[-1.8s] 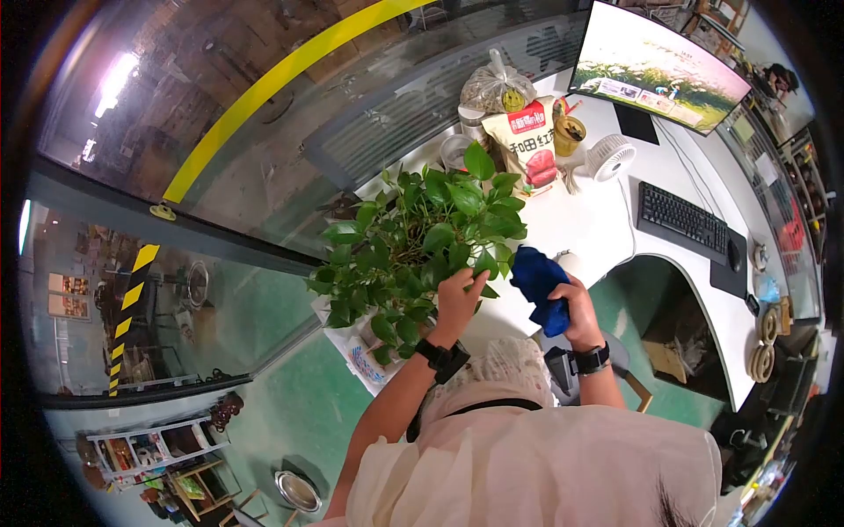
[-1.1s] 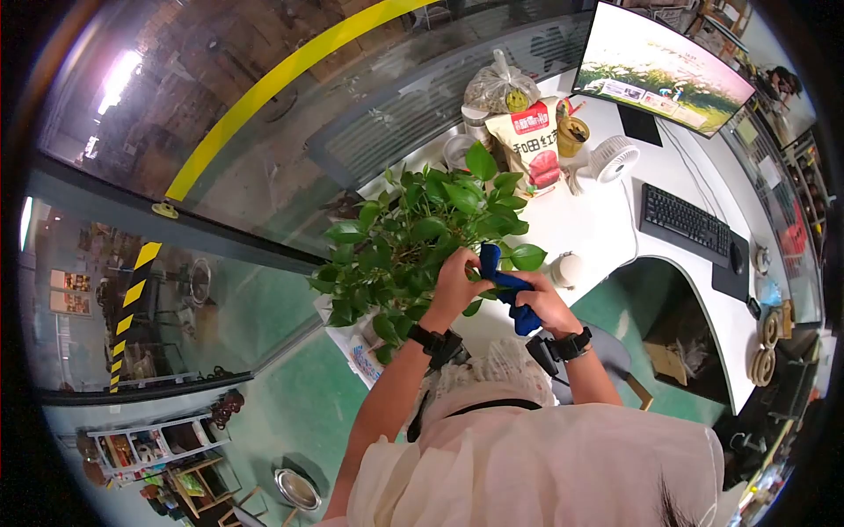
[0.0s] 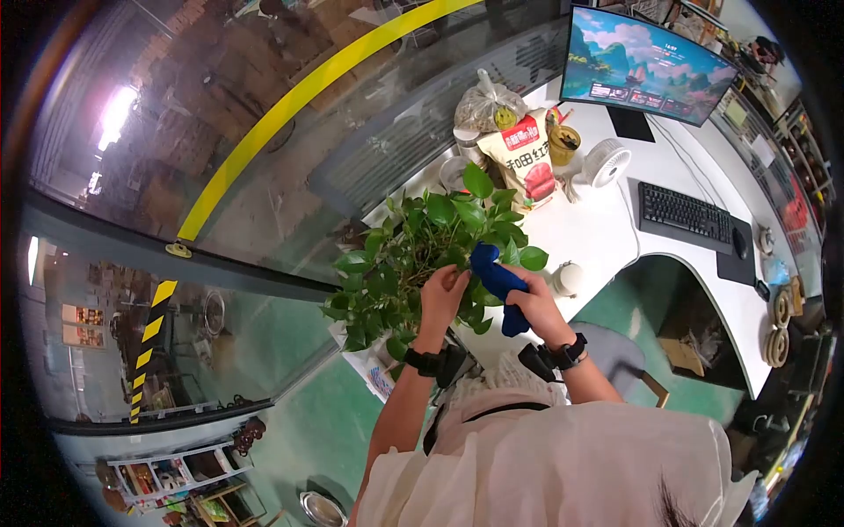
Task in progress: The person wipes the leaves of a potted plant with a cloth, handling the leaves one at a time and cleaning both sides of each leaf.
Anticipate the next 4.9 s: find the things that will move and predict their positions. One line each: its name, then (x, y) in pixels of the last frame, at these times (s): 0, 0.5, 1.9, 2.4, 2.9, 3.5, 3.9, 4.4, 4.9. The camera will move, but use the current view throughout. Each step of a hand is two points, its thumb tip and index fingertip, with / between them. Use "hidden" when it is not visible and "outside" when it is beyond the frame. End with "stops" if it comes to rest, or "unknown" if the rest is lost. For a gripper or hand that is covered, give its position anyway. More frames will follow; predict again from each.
blue cloth: (501, 283) (471, 269) (490, 305) (489, 304) (494, 305) (500, 317) (489, 284) stops
left hand: (465, 275)/(455, 269) (469, 284)/(473, 277) (455, 278)/(459, 286) (474, 299)/(468, 279) (483, 313)/(475, 281) (460, 284)/(472, 275) (476, 302)/(477, 287) (451, 261)/(436, 242) (456, 267)/(459, 254)
right hand: (509, 298)/(495, 269) (490, 299)/(474, 265) (500, 302)/(487, 296) (492, 296)/(486, 295) (496, 300)/(485, 294) (514, 324)/(494, 300) (502, 289)/(487, 267) (499, 286)/(490, 267) (491, 286)/(489, 259)

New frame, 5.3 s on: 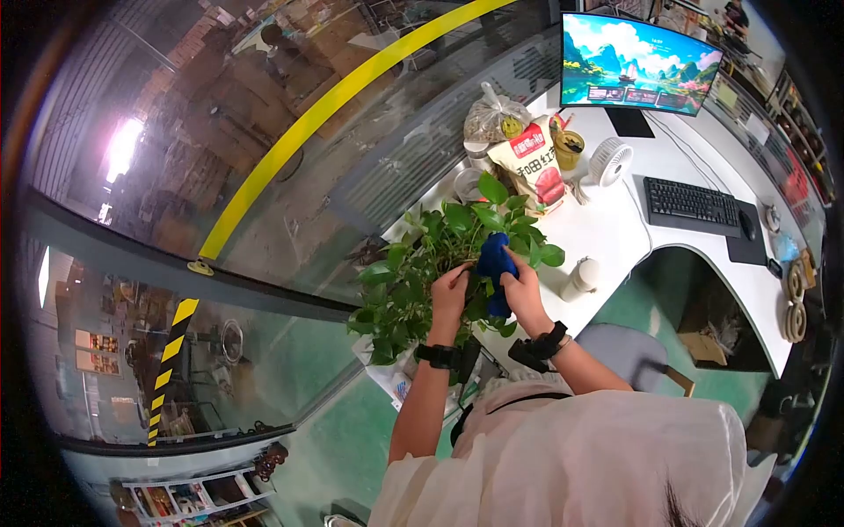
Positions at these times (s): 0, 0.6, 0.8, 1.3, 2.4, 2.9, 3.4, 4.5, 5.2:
blue cloth: (496, 271) (468, 273) (469, 275) (487, 311) (495, 294) (493, 309) (566, 301) (494, 291) (534, 323)
left hand: (467, 273)/(468, 264) (454, 267)/(465, 268) (449, 263)/(461, 268) (462, 266)/(464, 264) (482, 293)/(472, 270) (458, 278)/(459, 265) (506, 259)/(500, 238) (486, 279)/(487, 273) (485, 280)/(485, 266)
right hand: (504, 276)/(504, 249) (481, 300)/(469, 269) (481, 309)/(467, 277) (498, 316)/(477, 300) (499, 290)/(487, 285) (503, 313)/(485, 296) (584, 313)/(566, 285) (513, 328)/(495, 292) (555, 328)/(533, 310)

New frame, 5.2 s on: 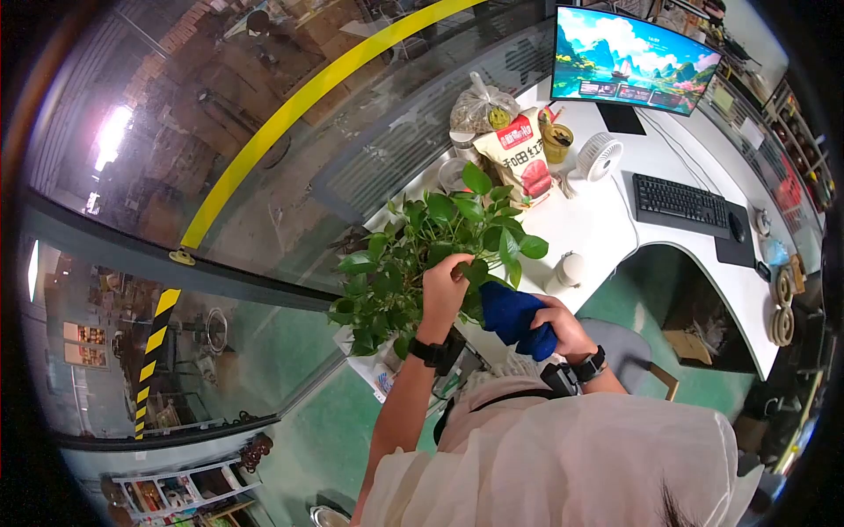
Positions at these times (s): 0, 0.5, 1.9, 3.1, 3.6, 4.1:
blue cloth: (516, 318) (512, 309) (553, 293) (538, 306) (536, 300) (551, 274)
left hand: (467, 273)/(467, 258) (494, 287)/(493, 269) (502, 280)/(498, 268) (527, 296)/(532, 267) (517, 274)/(512, 266) (506, 288)/(501, 280)
right hand: (537, 324)/(514, 305) (521, 299)/(500, 294) (570, 305)/(553, 278) (541, 290)/(536, 287) (543, 304)/(527, 283) (564, 289)/(549, 261)

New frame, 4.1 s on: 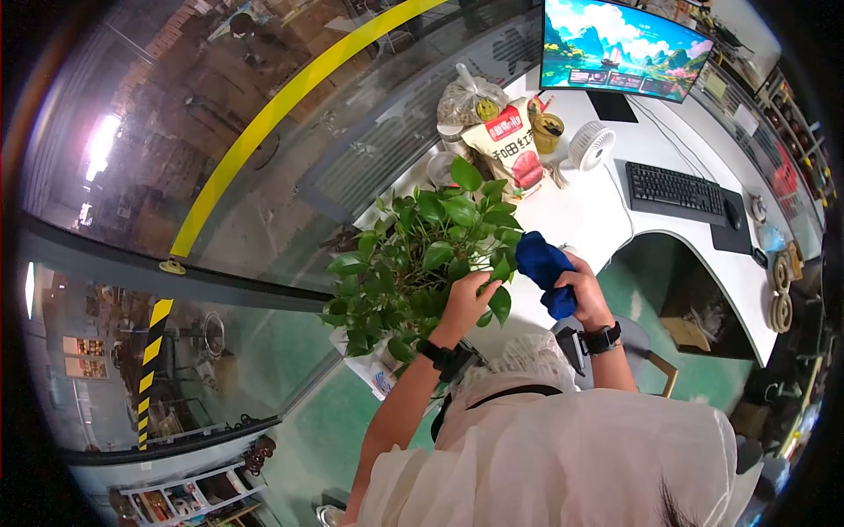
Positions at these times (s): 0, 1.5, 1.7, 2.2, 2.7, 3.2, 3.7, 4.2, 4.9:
blue cloth: (545, 269) (501, 239) (493, 234) (493, 241) (484, 240) (481, 251) (491, 271) (497, 277) (484, 260)
left hand: (500, 284)/(494, 276) (450, 240)/(449, 226) (448, 213)/(443, 212) (466, 200)/(462, 206) (476, 219)/(475, 221) (473, 219)/(481, 227) (477, 217)/(476, 215) (471, 223)/(470, 216) (479, 232)/(475, 224)
right hand: (558, 284)/(542, 255) (513, 241)/(502, 215) (498, 231)/(494, 212) (494, 238)/(490, 216) (480, 250)/(484, 220) (484, 279)/(476, 240) (498, 287)/(481, 256) (505, 287)/(492, 263) (491, 249)/(489, 243)

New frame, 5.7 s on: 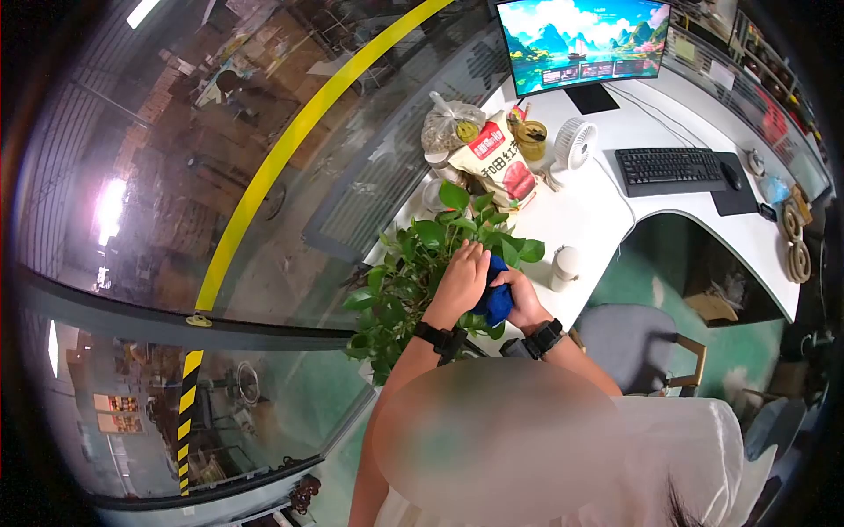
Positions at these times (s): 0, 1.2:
blue cloth: (496, 290) (634, 254)
left hand: (485, 254)/(480, 246) (572, 277)/(573, 249)
right hand: (494, 280)/(483, 265) (651, 267)/(637, 240)

